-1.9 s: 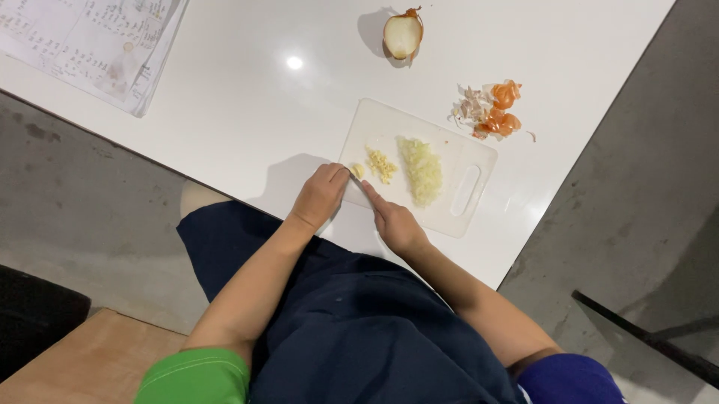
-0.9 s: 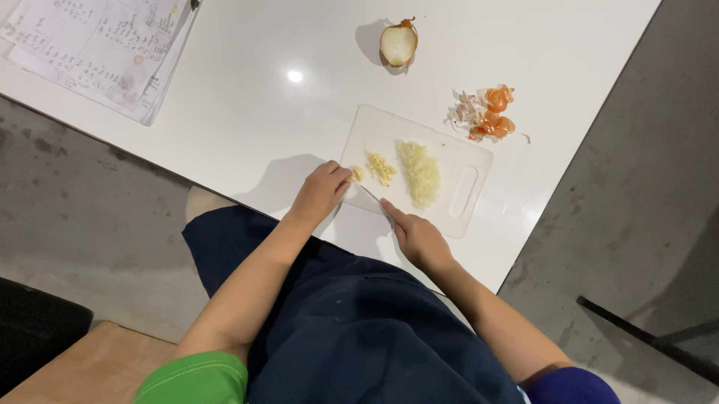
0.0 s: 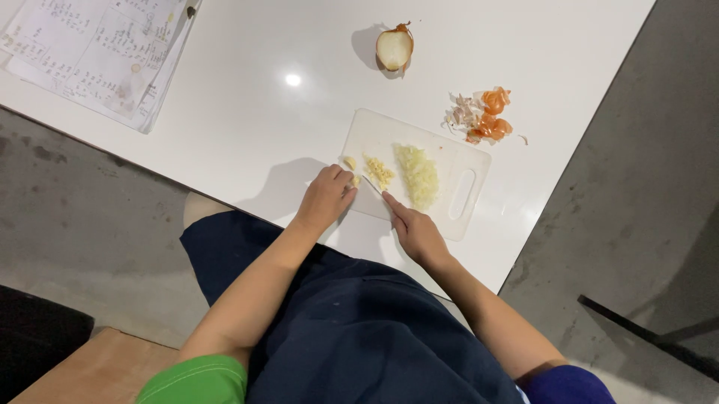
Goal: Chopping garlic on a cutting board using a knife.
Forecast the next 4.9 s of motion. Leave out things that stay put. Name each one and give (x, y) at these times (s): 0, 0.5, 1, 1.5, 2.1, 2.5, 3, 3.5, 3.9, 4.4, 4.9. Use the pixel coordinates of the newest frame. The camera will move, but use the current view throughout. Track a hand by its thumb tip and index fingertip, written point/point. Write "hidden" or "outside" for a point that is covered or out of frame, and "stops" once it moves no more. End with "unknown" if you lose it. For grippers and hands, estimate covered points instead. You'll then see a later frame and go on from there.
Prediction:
right hand: (395, 218)/(385, 191) (388, 221)/(380, 192) (386, 222)/(378, 191) (381, 219)/(372, 187) (385, 227)/(377, 194) stops

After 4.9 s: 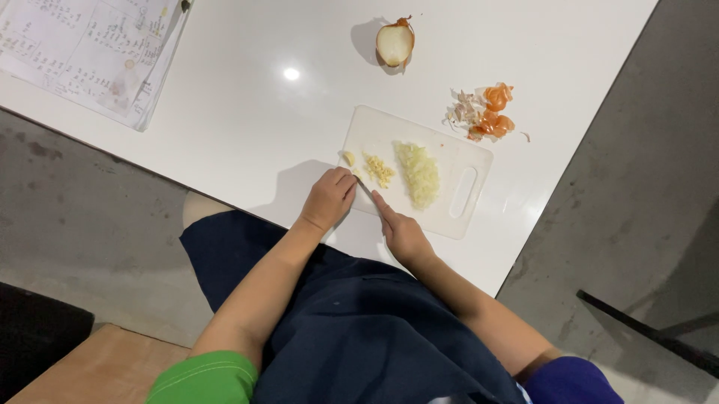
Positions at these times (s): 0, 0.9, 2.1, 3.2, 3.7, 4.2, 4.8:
small kitchen knife: (367, 191) (366, 193) (370, 180) (366, 176) (370, 180) stops
peeled garlic piece: (349, 158) (349, 158) (359, 169) hidden hidden hidden hidden
left hand: (354, 186)/(355, 182) (340, 175)/(346, 168) (357, 173)/(358, 172) (356, 176)/(357, 173) stops
right hand: (385, 221)/(375, 190) (385, 223)/(374, 192) (385, 216)/(375, 180) (380, 208)/(373, 175) (384, 212)/(376, 178) stops

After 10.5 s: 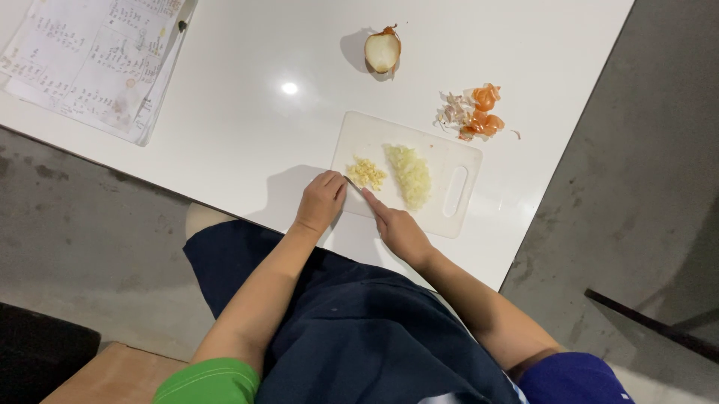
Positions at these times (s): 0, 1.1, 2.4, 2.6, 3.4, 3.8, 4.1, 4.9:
small kitchen knife: (359, 189) (354, 186) (388, 193) (394, 185) (379, 176) (372, 187) stops
left hand: (342, 186)/(343, 182) (342, 186)/(342, 181) (364, 167)/(345, 145) (357, 165)/(348, 164) (346, 167)/(351, 159) (349, 169)/(352, 161) (341, 181)/(349, 176) (346, 175)/(352, 169)
right hand: (377, 216)/(365, 187) (373, 216)/(360, 185) (402, 225)/(391, 203) (407, 216)/(404, 189) (388, 207)/(386, 181) (380, 204)/(381, 196) (377, 201)/(380, 201) (377, 196)/(381, 198)

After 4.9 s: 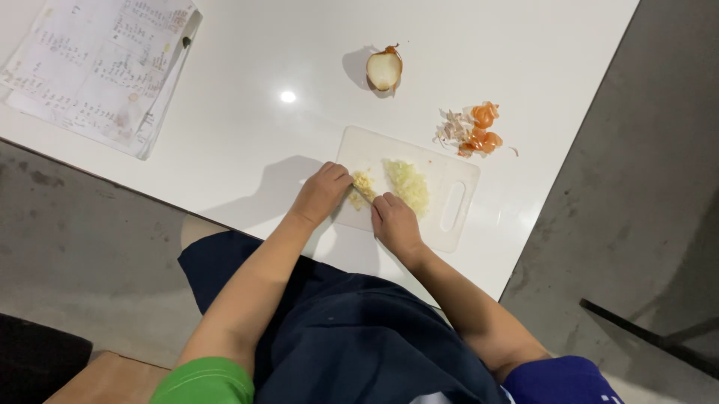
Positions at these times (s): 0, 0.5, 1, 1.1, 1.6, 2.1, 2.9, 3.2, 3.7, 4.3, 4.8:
small kitchen knife: (366, 198) (364, 197) (362, 187) (362, 187) (360, 182) (363, 179) (377, 178) (367, 173) (366, 176) (370, 173) (383, 174)
left hand: (343, 188)/(349, 182) (341, 185)/(346, 181) (335, 173)/(335, 150) (336, 182)/(334, 158) (332, 195)/(336, 170) (330, 192)/(335, 171) (327, 195)/(334, 171) stops
right hand: (373, 209)/(377, 211) (373, 209)/(375, 209) (372, 203)/(374, 202) (372, 203)/(373, 201) (374, 212)/(364, 180) (374, 209)/(367, 178) (385, 208)/(382, 178) (377, 202)/(371, 173) (376, 209)/(371, 177) (378, 203)/(373, 173) (388, 205)/(387, 173)

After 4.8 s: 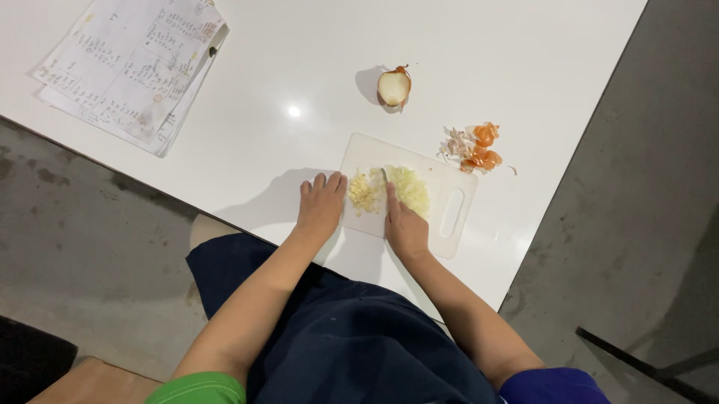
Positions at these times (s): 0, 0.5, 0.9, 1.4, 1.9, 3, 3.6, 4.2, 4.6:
small kitchen knife: (388, 183) (393, 188) (375, 191) (383, 201) (376, 198) (370, 198) (362, 198) (364, 190) (367, 170)
pile of chopped garlic: (362, 192) (362, 192) (362, 190) (362, 192) (362, 192) (362, 192) (362, 192) (362, 192) (364, 174)
white plastic cutting board: (404, 194) (404, 194) (404, 194) (404, 194) (404, 194) (404, 194) (404, 194) (404, 194) (405, 177)
left hand: (331, 202)/(341, 177) (333, 199)/(342, 176) (336, 198)/(343, 176) (344, 185)/(353, 165) (351, 178)/(351, 176) (343, 204)/(357, 181) (340, 212)/(348, 183) (342, 210)/(351, 175) (345, 190)/(353, 153)
right hand: (391, 214)/(392, 182) (398, 220)/(398, 189) (385, 220)/(379, 191) (389, 227)/(392, 213) (388, 231)/(389, 198) (388, 229)/(376, 197) (385, 230)/(369, 198) (387, 221)/(372, 190) (388, 201)/(374, 171)

